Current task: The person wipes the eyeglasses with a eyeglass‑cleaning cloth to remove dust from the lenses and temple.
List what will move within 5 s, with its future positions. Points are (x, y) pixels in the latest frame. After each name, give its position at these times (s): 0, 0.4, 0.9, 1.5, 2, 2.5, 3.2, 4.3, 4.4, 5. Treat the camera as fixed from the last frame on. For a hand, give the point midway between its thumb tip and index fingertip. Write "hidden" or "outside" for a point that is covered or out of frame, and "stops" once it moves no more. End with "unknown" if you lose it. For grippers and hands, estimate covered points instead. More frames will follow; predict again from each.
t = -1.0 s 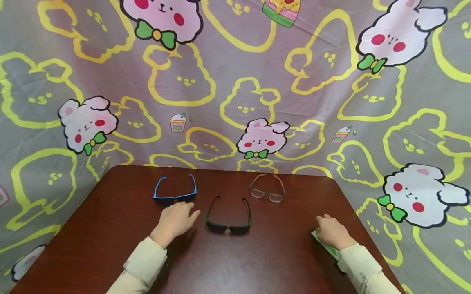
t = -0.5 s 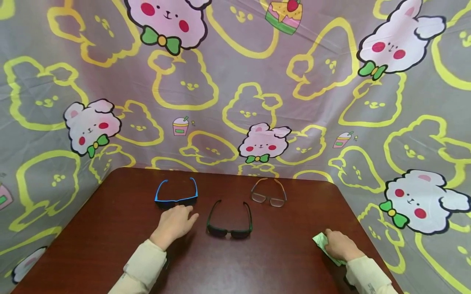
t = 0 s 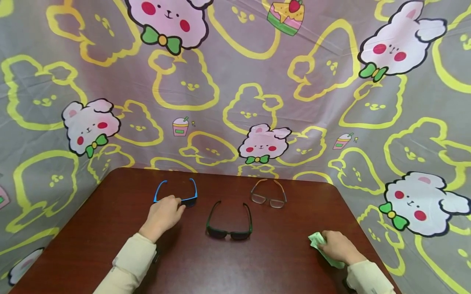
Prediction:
blue-framed sunglasses: (178, 199) (178, 199) (178, 199) (177, 202) (181, 201) (189, 194) (201, 175) (238, 190) (240, 192) (249, 195)
light green cleaning cloth: (322, 247) (320, 246) (315, 244) (312, 245) (310, 244) (303, 243) (296, 233) (287, 204) (286, 205) (285, 194)
left hand: (182, 209) (163, 202) (157, 205) (155, 206) (159, 205) (170, 200) (181, 185) (213, 196) (215, 197) (223, 201)
right hand: (320, 245) (318, 239) (317, 237) (314, 239) (310, 238) (305, 237) (299, 225) (290, 206) (290, 205) (286, 199)

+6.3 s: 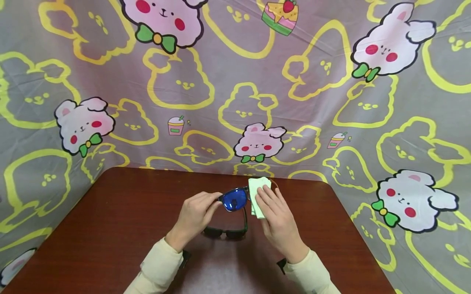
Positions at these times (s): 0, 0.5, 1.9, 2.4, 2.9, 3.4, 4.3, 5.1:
blue-framed sunglasses: (246, 193) (246, 193) (244, 196) (243, 197) (250, 196) (252, 197) (254, 201) (252, 201)
light green cleaning cloth: (259, 195) (267, 192) (255, 199) (254, 201) (249, 204) (246, 206) (242, 207) (264, 201)
right hand: (257, 203) (268, 199) (253, 208) (250, 209) (248, 213) (246, 215) (239, 216) (266, 208)

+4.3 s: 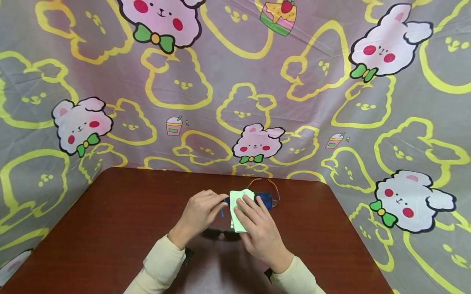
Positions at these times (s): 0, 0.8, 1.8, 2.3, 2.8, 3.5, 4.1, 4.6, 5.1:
blue-framed sunglasses: (252, 201) (250, 201) (250, 206) (249, 204) (244, 205) (242, 206) (243, 204) (241, 200) (243, 199)
light green cleaning cloth: (240, 207) (262, 202) (275, 201) (277, 198) (273, 199) (271, 197) (274, 201) (273, 205) (264, 204)
left hand: (228, 202) (225, 203) (225, 207) (223, 205) (219, 200) stops
right hand: (236, 216) (264, 209) (273, 200) (275, 198) (273, 200) (271, 201) (272, 201) (271, 205) (261, 210)

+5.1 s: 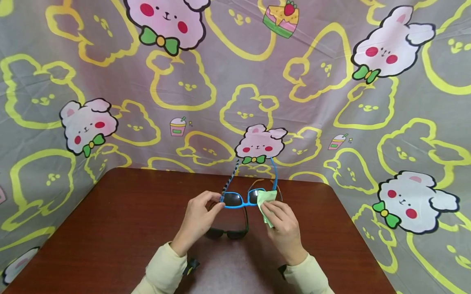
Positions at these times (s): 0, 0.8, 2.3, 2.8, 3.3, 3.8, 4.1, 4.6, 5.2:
blue-framed sunglasses: (246, 198) (250, 200) (253, 204) (250, 201) (247, 200) (252, 201) (253, 201) (256, 203) (259, 206)
light green cleaning cloth: (266, 203) (260, 202) (264, 202) (262, 203) (262, 205) (250, 206) (249, 207) stops
left hand: (223, 202) (229, 204) (232, 207) (230, 204) (227, 203) (232, 205) (232, 205) (233, 206) (235, 207)
right hand: (264, 210) (257, 211) (261, 209) (261, 211) (265, 206) (253, 211) (251, 213) stops

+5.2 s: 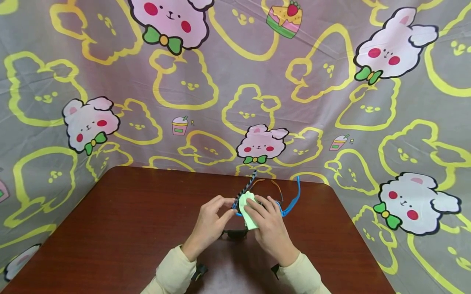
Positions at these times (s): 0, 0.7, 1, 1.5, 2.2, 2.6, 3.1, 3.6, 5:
blue-framed sunglasses: (261, 206) (261, 207) (259, 205) (251, 202) (242, 199) (241, 203) (243, 207) (245, 207) (248, 211)
light green cleaning cloth: (249, 209) (246, 211) (244, 212) (244, 221) (267, 223) (278, 215) (282, 205) (277, 206) (273, 207)
left hand: (237, 207) (237, 208) (236, 207) (230, 204) (219, 200) (218, 203) (222, 207) (224, 207) (226, 209)
right hand: (250, 213) (245, 215) (244, 217) (248, 223) (267, 221) (279, 213) (285, 208) (274, 212) (274, 208)

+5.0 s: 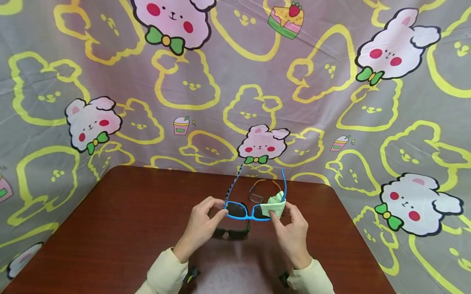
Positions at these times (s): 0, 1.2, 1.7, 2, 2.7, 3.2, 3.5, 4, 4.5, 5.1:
blue-framed sunglasses: (249, 211) (250, 216) (250, 216) (250, 218) (246, 220) (245, 219) (245, 219) (241, 226) (236, 230) (233, 232)
light green cleaning cloth: (274, 207) (277, 208) (278, 206) (279, 205) (286, 202) (289, 199) (291, 198) (297, 196) (267, 207) (248, 214)
left hand: (227, 209) (231, 214) stops
right hand: (275, 208) (278, 209) (278, 208) (281, 207) (287, 202) (290, 200) (293, 199) (298, 199) (271, 209) (252, 218)

